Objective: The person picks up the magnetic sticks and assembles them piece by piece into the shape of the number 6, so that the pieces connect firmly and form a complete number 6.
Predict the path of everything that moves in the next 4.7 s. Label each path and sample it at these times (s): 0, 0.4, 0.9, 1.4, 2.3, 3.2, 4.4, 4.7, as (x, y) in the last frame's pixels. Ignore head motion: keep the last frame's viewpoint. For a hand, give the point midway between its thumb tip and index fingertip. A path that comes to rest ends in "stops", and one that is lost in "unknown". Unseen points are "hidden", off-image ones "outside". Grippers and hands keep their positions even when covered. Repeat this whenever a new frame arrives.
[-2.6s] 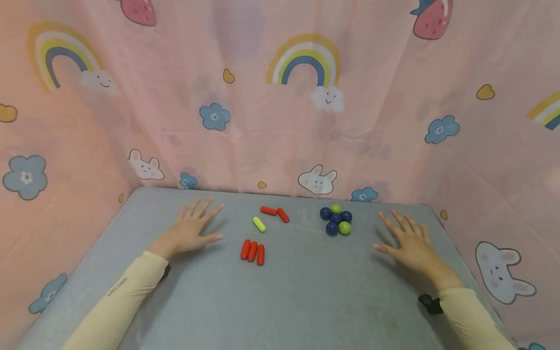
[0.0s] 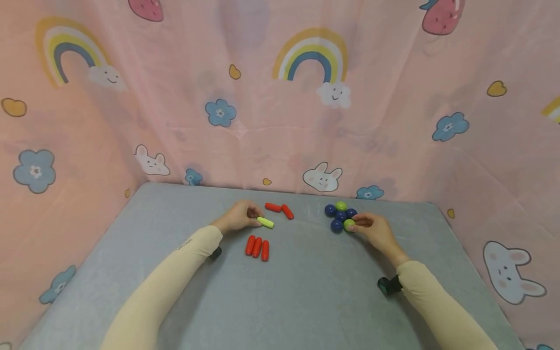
lime green magnetic stick: (265, 222) (269, 222) (283, 225) (295, 232) (310, 249) (314, 252) stops
lime green magnetic ball: (349, 225) (351, 224) (353, 227) (341, 235) (331, 251) (330, 255) stops
left hand: (270, 220) (273, 221) (286, 225) (298, 232) (312, 248) (316, 252) (316, 253) (317, 241)
right hand: (358, 221) (361, 221) (360, 224) (349, 232) (338, 248) (337, 252) stops

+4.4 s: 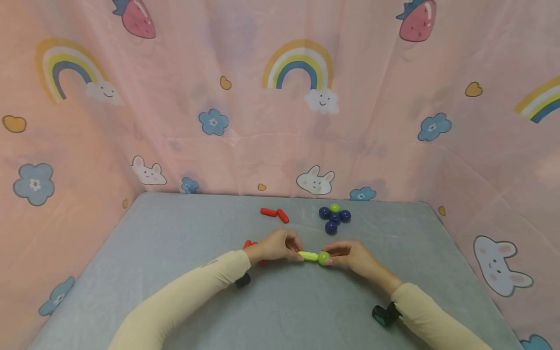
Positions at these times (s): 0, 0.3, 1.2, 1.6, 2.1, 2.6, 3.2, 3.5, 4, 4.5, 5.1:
lime green magnetic ball: (335, 208) (335, 208) (335, 208) (335, 208) (335, 207) (336, 208) (334, 200) (331, 204) (301, 228) (286, 247) (288, 253)
left hand: (310, 254) (311, 242) (335, 204) (339, 202) (343, 204) (343, 204) (342, 198) (338, 203) (310, 226) (295, 245) (296, 250)

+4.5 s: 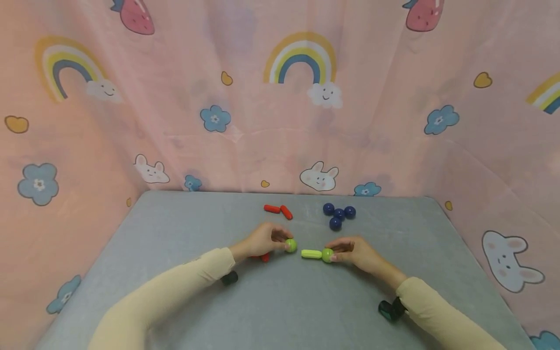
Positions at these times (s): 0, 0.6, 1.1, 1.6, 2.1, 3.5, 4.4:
left hand: (299, 243) (300, 248) (302, 249) (303, 249) (293, 233) (259, 240) (259, 244)

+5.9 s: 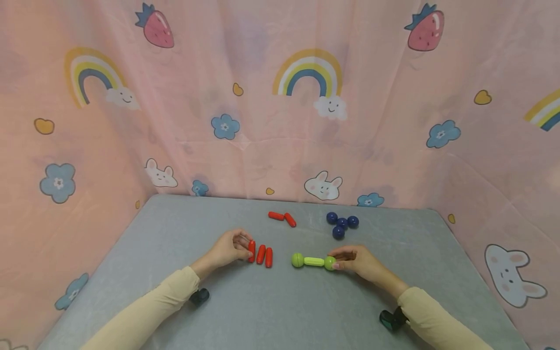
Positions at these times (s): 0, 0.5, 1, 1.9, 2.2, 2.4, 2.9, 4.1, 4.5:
red magnetic stick: (251, 251) (259, 249) (272, 258) (294, 282) (295, 280) stops
left hand: (260, 247) (267, 246) (281, 254) (303, 277) stops

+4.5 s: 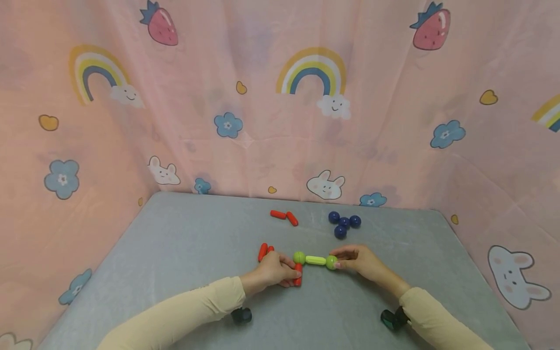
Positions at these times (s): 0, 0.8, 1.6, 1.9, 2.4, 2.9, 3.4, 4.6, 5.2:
dark blue magnetic ball: (340, 231) (340, 231) (340, 232) (340, 231) (340, 232) (339, 235) (339, 235) (318, 269) (303, 291)
right hand: (338, 257) (349, 236) (351, 229) (349, 231) (350, 230) (350, 232) (349, 233) (324, 267) (311, 289)

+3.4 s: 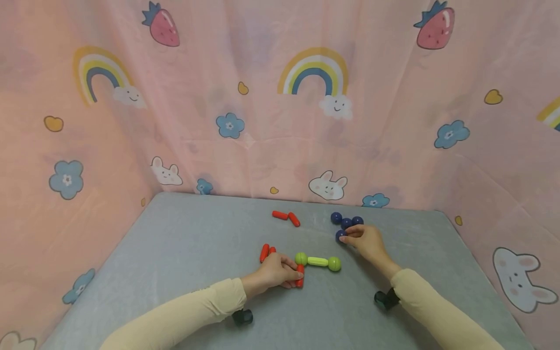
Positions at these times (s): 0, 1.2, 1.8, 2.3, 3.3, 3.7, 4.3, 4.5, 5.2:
dark blue magnetic ball: (341, 236) (320, 270) (305, 293) (301, 296) stops
right hand: (351, 234) (327, 268) (313, 290) stops

